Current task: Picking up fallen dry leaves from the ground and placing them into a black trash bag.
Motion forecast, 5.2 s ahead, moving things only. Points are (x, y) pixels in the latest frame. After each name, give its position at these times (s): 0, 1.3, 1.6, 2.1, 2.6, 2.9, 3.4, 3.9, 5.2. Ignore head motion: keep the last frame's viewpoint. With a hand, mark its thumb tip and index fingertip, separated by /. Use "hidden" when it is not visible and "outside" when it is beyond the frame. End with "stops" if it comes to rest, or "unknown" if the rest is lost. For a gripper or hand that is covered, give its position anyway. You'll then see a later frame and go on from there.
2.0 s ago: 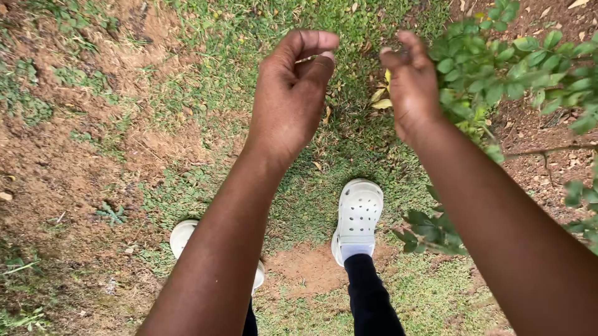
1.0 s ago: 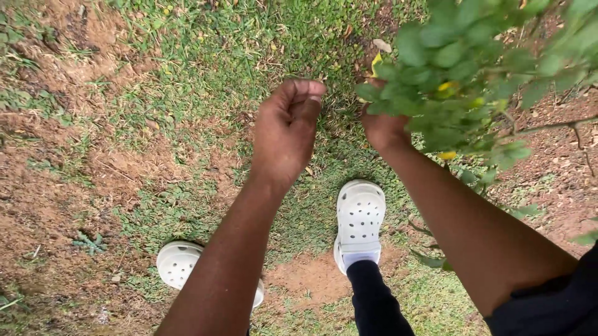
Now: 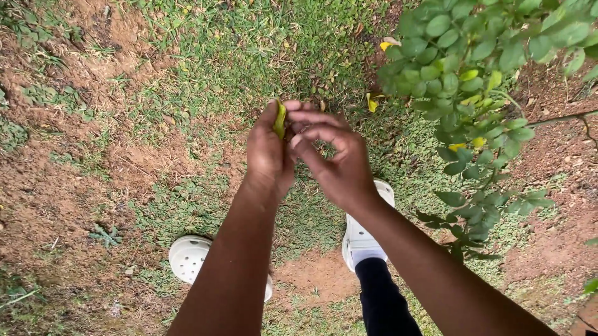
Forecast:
bunch of yellow leaves: (279, 119) (274, 135) (271, 135) (268, 128) (267, 135) (266, 131) (249, 136) (245, 144) (229, 128)
pale yellow leaf: (372, 104) (372, 104) (372, 104) (256, 132) (253, 139) (250, 137) (261, 110) (261, 110) (201, 133)
left hand: (270, 103)/(297, 104) (263, 115)/(280, 113) (263, 114)/(277, 112) (245, 112)/(273, 108) (254, 121)/(270, 115) (254, 117)/(269, 112) (231, 115)/(253, 115) (231, 127)/(250, 126) (207, 115)/(236, 107)
right hand: (298, 144)/(297, 145) (324, 124)/(317, 105) (317, 98)/(335, 71) (307, 126)/(304, 123) (306, 141)/(305, 120) (306, 138)/(314, 110) (314, 117)/(308, 115) (290, 108)/(291, 97) (288, 127)/(284, 141)

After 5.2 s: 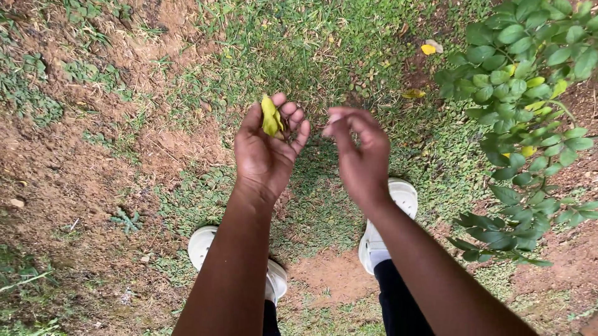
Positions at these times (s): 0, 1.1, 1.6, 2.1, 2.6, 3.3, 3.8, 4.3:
bunch of yellow leaves: (272, 118) (284, 129) (308, 118) (312, 101) (329, 84) (364, 86) (368, 83) (382, 81)
yellow-brown leaf: (413, 93) hidden hidden (315, 117) (326, 106) hidden hidden hidden
left hand: (253, 103)/(283, 96) (275, 114)/(295, 107) (300, 102)/(319, 97) (288, 79)/(317, 72) (314, 56)/(342, 51) (357, 63)/(378, 55) (362, 61)/(379, 53) (379, 59)/(395, 52)
right hand: (335, 120)/(328, 134) (387, 116)/(398, 90) (407, 125)/(415, 99) (333, 137)/(329, 124) (493, 6)/(487, 1) (415, 102)/(419, 63) (412, 100)/(422, 60) (413, 89)/(429, 51)

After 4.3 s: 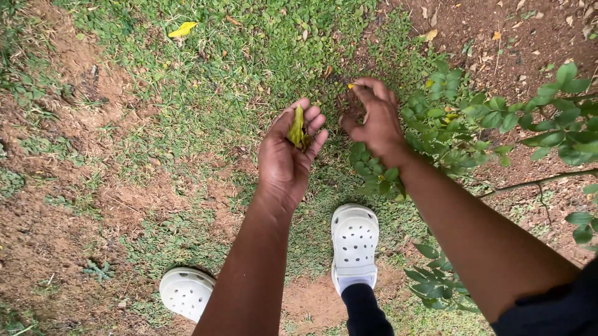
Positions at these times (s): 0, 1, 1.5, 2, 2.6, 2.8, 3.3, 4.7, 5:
bunch of yellow leaves: (297, 129) (243, 130) (249, 140) (236, 136) (216, 137) (208, 139) (140, 153) outside outside
pale beige leaf: (359, 80) (359, 80) (296, 123) (282, 117) hidden hidden hidden hidden hidden
left hand: (288, 111)/(306, 101) (233, 109)/(249, 108) (238, 127)/(249, 119) (222, 123)/(239, 113) (199, 121)/(216, 116) (193, 126)/(211, 119) (119, 139)/(136, 129) outside outside
right hand: (345, 123)/(355, 86) (328, 122)/(324, 107) (320, 142)/(297, 137) (308, 143)/(282, 116) (267, 80)/(271, 67) (254, 93)/(260, 63) (260, 83)/(259, 80) outside outside

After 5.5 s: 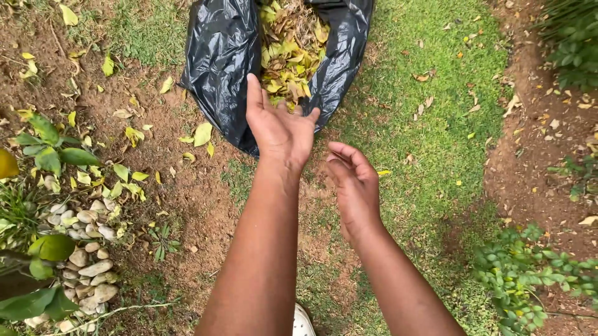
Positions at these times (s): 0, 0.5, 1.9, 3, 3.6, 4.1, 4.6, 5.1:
bunch of yellow and brown leaves: (383, 173) (383, 173) (383, 173) hidden (374, 175) (385, 150) (376, 150) (385, 147)
tan dry leaf: (420, 109) (420, 109) (420, 109) (420, 109) (420, 109) (420, 109) (434, 109) (395, 139)
left hand: (246, 79)/(271, 68) (310, 163)/(325, 153) (393, 112)/(399, 109) (378, 144)/(387, 145) (385, 146)/(394, 149) (394, 119)/(405, 124) (389, 116)/(398, 120) (392, 110)/(408, 111)
right hand: (330, 161)/(330, 145) (351, 196)/(350, 187) (418, 162)/(414, 157) (398, 168)/(396, 158) (405, 178)/(419, 161) (437, 138)/(433, 138) (411, 121)/(426, 109) (442, 115)/(437, 126)

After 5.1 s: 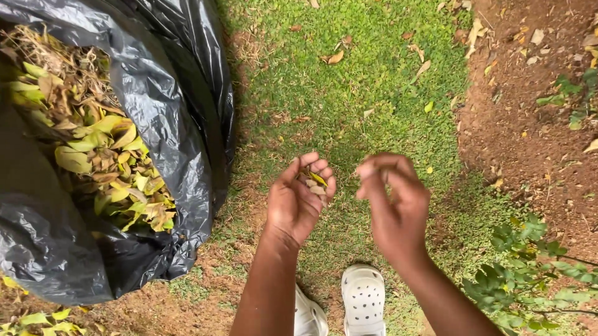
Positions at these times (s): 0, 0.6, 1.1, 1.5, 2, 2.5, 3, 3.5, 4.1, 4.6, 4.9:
bunch of yellow and brown leaves: (315, 182) (277, 194) (325, 173) (322, 159) (303, 89) (297, 66) (312, 83) (284, 78) (303, 82) (312, 79) (310, 81)
orange-brown dry leaf: (335, 58) (335, 58) (335, 58) (335, 58) (335, 58) (339, 58) (357, 49) (268, 67) hidden hidden hidden
left hand: (294, 159)/(316, 155) (254, 175)/(268, 169) (305, 149)/(323, 145) (296, 143)/(314, 130) (273, 77)/(287, 63) (268, 50)/(285, 39) (287, 69)/(304, 58) (260, 63)/(275, 55) (283, 62)/(293, 56) (295, 59)/(307, 53) (290, 62)/(304, 55)
right hand: (357, 181)/(356, 200) (304, 159)/(303, 128) (366, 154)/(358, 151) (359, 110)/(361, 93) (344, 70)/(347, 38) (342, 64)/(344, 50) (363, 53)/(359, 49) (299, 38)/(302, 19) (346, 50)/(343, 38) (342, 59)/(346, 54) (354, 63)/(350, 52)

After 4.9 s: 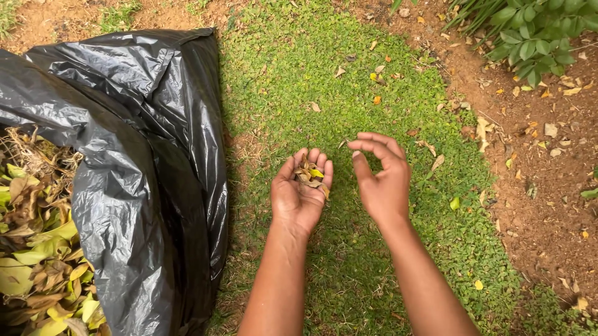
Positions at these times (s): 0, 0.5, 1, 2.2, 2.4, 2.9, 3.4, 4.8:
bunch of yellow and brown leaves: (311, 176) (310, 178) (309, 178) (311, 174) (311, 170) (304, 164) stops
left hand: (290, 158)/(304, 151) (289, 161)/(306, 150) (287, 161)/(305, 150) (291, 161)/(308, 149) (287, 153)/(307, 142) (283, 148)/(305, 137) stops
right hand: (358, 156)/(353, 145) (347, 150)/(347, 142) (353, 157)/(358, 132) (326, 177)/(324, 160) (347, 145)/(338, 135) (313, 113)/(314, 108) (341, 128)/(336, 124) (368, 104)/(374, 81)

